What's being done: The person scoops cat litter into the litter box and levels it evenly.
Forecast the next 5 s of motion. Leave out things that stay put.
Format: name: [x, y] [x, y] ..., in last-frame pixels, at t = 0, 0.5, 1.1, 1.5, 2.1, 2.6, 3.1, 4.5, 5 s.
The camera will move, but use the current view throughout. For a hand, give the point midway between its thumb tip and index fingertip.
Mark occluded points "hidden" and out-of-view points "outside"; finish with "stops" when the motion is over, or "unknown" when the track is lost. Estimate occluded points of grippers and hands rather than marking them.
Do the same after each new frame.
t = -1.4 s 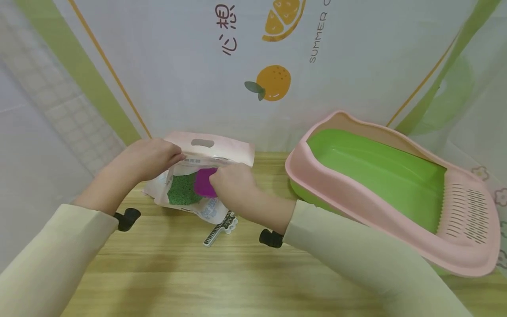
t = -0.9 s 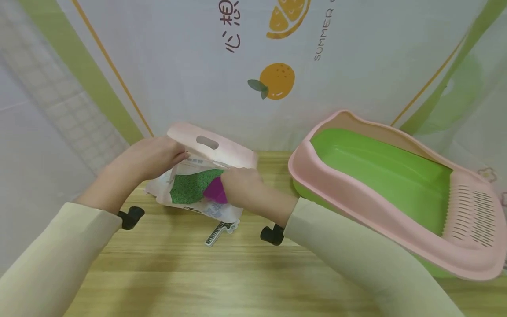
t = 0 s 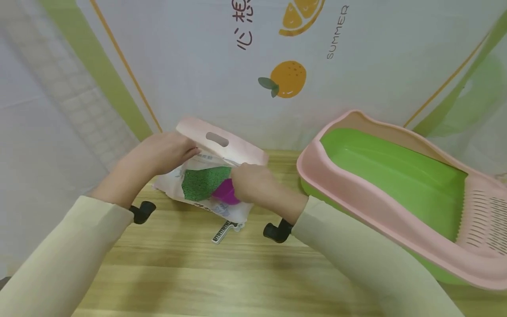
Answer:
purple plastic scoop: [227, 191] [220, 193] [217, 193] [216, 194] [214, 193] stops
left hand: [188, 158] [186, 157] [189, 158] [196, 157] [198, 154] [196, 158] [192, 161] [189, 162] [188, 162]
right hand: [235, 190] [231, 194] [228, 200] [228, 202] [224, 204] [221, 201] [215, 203] [225, 207] [225, 212]

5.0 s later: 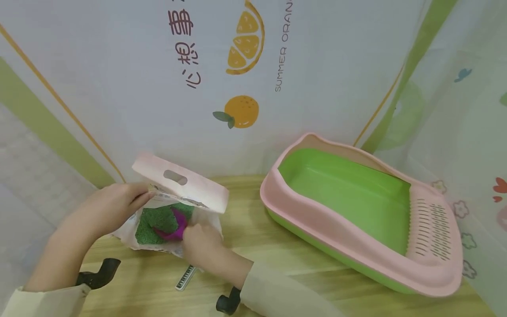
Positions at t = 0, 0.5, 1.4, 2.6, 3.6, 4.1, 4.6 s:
purple plastic scoop: [173, 225] [173, 227] [178, 227] [182, 231] [219, 224] [258, 210] [291, 194]
right hand: [187, 248] [185, 245] [191, 247] [200, 250] [245, 248] [284, 234] [315, 217]

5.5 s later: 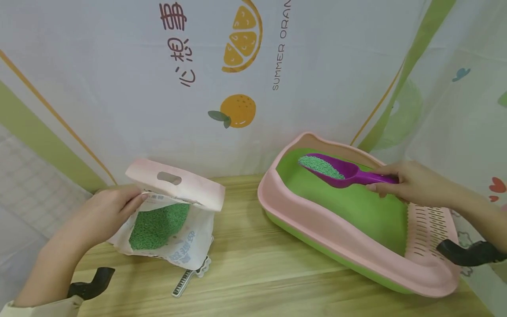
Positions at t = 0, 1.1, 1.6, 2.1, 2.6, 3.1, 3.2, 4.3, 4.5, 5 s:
purple plastic scoop: [339, 173] [343, 191] [346, 198] [346, 197] [342, 194] [339, 192] [339, 192] [341, 178] [344, 179] [349, 188]
right hand: [368, 191] [363, 198] [364, 204] [360, 200] [357, 192] [352, 190] [353, 190] [358, 183] [364, 185] [368, 192]

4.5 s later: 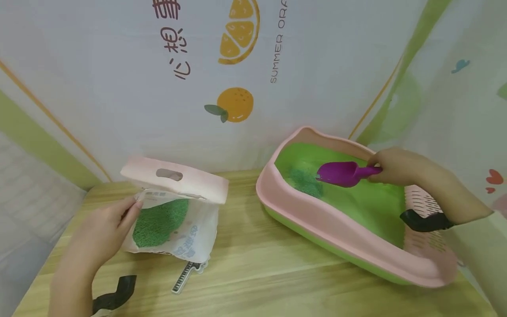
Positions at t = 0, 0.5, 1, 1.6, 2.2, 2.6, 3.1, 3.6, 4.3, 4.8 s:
purple plastic scoop: [344, 173] [349, 182] [350, 178] [344, 160] [280, 187] [234, 213] [206, 227] [188, 219] [183, 219] [190, 228]
left hand: [137, 205] [136, 210] [134, 212] [134, 212] [133, 213] [130, 213] [131, 213] stops
right hand: [364, 179] [368, 186] [374, 184] [377, 166] [314, 200] [268, 226] [235, 239] [213, 233] [196, 222] [210, 243]

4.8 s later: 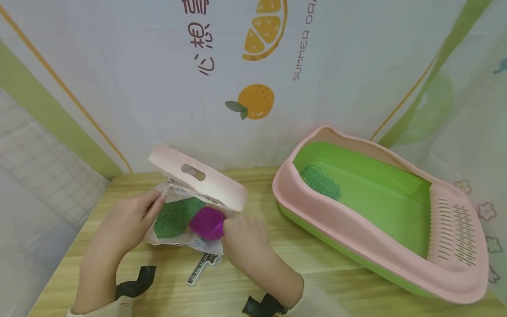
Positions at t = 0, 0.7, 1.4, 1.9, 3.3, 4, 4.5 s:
purple plastic scoop: [208, 223] [201, 221] [194, 215] [191, 212] [185, 210] [186, 211] [191, 213]
right hand: [227, 239] [214, 232] [207, 231] [206, 228] [191, 224] [192, 224] [201, 224]

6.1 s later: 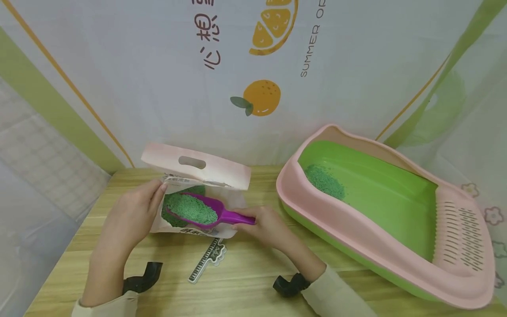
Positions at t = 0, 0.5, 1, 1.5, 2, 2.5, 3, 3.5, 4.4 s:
purple plastic scoop: [204, 211] [210, 211] [223, 211] [245, 210] [275, 213] [313, 199] [347, 193] [367, 186] [381, 197]
right hand: [226, 221] [233, 221] [247, 222] [271, 223] [305, 230] [347, 222] [382, 218] [403, 208] [410, 211]

